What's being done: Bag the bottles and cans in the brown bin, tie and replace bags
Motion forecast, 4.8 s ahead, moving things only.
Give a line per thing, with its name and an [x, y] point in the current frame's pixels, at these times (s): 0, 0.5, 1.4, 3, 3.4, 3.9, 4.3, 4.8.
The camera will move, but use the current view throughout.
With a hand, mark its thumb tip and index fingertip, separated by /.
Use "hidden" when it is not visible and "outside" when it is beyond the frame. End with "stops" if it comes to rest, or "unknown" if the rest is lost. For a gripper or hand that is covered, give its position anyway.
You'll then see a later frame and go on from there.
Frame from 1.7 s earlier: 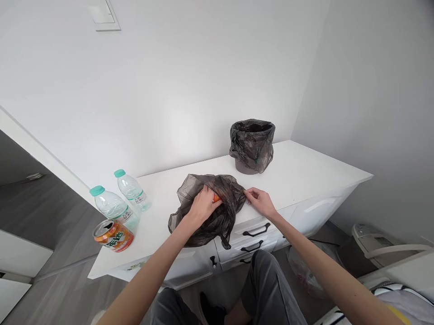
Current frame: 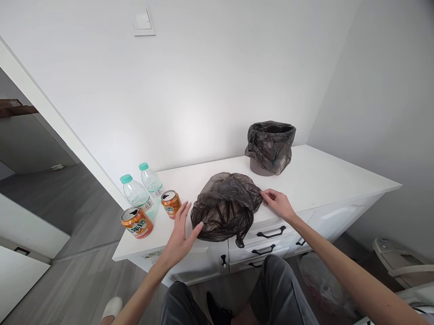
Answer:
dark plastic trash bag: [226, 208] [226, 208] [224, 210] [221, 223] [232, 221] [249, 221] [244, 220] [247, 199]
left hand: [202, 227]/[195, 205] [187, 211]/[185, 204] [200, 218]/[196, 208] [152, 199]/[156, 200] [190, 206]/[189, 191] [213, 210]/[210, 212] [190, 189]/[188, 191] [239, 255]/[246, 221]
right hand: [261, 192]/[262, 199] [261, 192]/[262, 199] [246, 215]/[250, 209] [258, 182]/[259, 188] [253, 184]/[256, 189] [264, 214]/[261, 200] [283, 181]/[280, 173] [273, 183]/[276, 181]

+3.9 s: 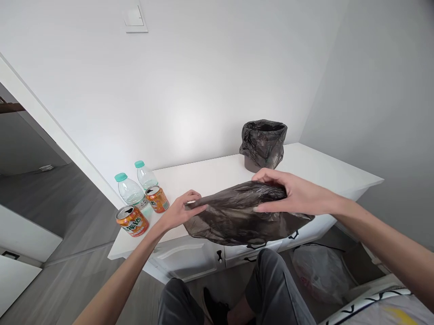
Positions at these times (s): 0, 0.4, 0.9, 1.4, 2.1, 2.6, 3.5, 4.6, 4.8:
dark plastic trash bag: [241, 215] [237, 215] [241, 196] [243, 201] [229, 210] [238, 196] [226, 199] [222, 207] [226, 205]
left hand: [207, 206]/[204, 208] [185, 186]/[183, 189] [231, 248]/[238, 216] [215, 233]/[231, 216] [195, 213]/[200, 214] [231, 197]/[235, 185] [236, 225]/[244, 218] unknown
right hand: [253, 207]/[252, 195] [273, 177]/[270, 169] [265, 181]/[268, 178] [274, 185]/[277, 181] [267, 214]/[260, 210] [256, 195]/[258, 194] [240, 203]/[236, 191] [235, 202]/[234, 199] [234, 201]/[231, 192]

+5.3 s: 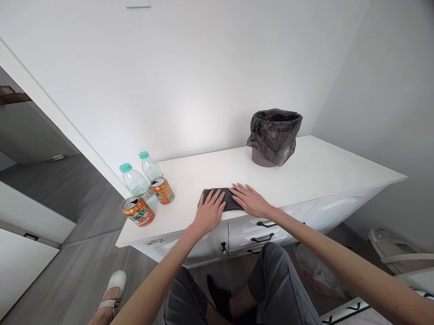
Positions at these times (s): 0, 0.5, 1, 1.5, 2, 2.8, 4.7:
dark plastic trash bag: [227, 199] [228, 196] [263, 177] [279, 174] [285, 172] stops
dark plastic trash bag: [275, 134] [275, 134] [275, 134] [275, 134] [253, 142] [212, 156] [212, 159]
small brown bin: [272, 143] [272, 143] [272, 143] [272, 143] [253, 150] [212, 167] [215, 169]
clear bottle with teal cap: [151, 169] [151, 169] [151, 169] [151, 169] [151, 169] [151, 169] [192, 109]
left hand: [224, 205]/[226, 193] [202, 198]/[205, 191] [202, 199]/[201, 192] [203, 199]/[202, 193] [199, 201]/[200, 196] [195, 198]/[193, 193] [189, 73]/[186, 77]
right hand: [235, 198]/[229, 189] [218, 212]/[219, 197] [264, 190]/[259, 181] [297, 170]/[289, 173] unknown

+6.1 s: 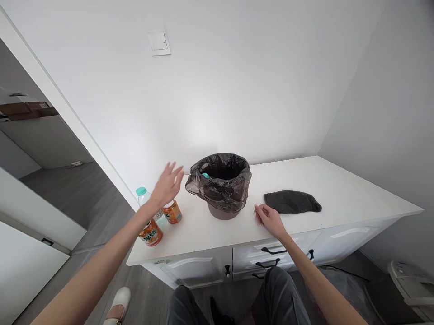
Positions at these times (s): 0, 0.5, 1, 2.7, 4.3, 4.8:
clear bottle with teal cap: [148, 203] [151, 207] hidden [212, 177] stops
orange soda can: [151, 234] [151, 234] [151, 234] [151, 234] [231, 166] [226, 170]
left hand: [185, 174]/[185, 169] [151, 190]/[149, 186] unknown
right hand: [256, 206]/[256, 215] [255, 208]/[256, 216] [256, 207]/[257, 216] [255, 207]/[256, 216] [257, 205]/[256, 214] [254, 194]/[250, 201]

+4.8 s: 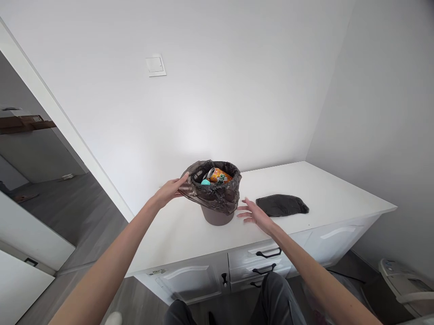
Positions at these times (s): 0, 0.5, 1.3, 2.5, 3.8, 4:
dark plastic trash bag: [214, 188] [215, 167] [215, 154] [165, 197] [203, 234] [208, 239]
left hand: [190, 173]/[191, 179] [191, 151]/[193, 160] [177, 124]/[185, 134] [52, 145]/[41, 161] [119, 190]/[127, 206] [142, 185]/[137, 210]
right hand: [246, 199]/[244, 206] [242, 140]/[249, 142] [251, 117]/[255, 119] [230, 120]/[235, 118] [272, 188]/[267, 191] [261, 185]/[262, 196]

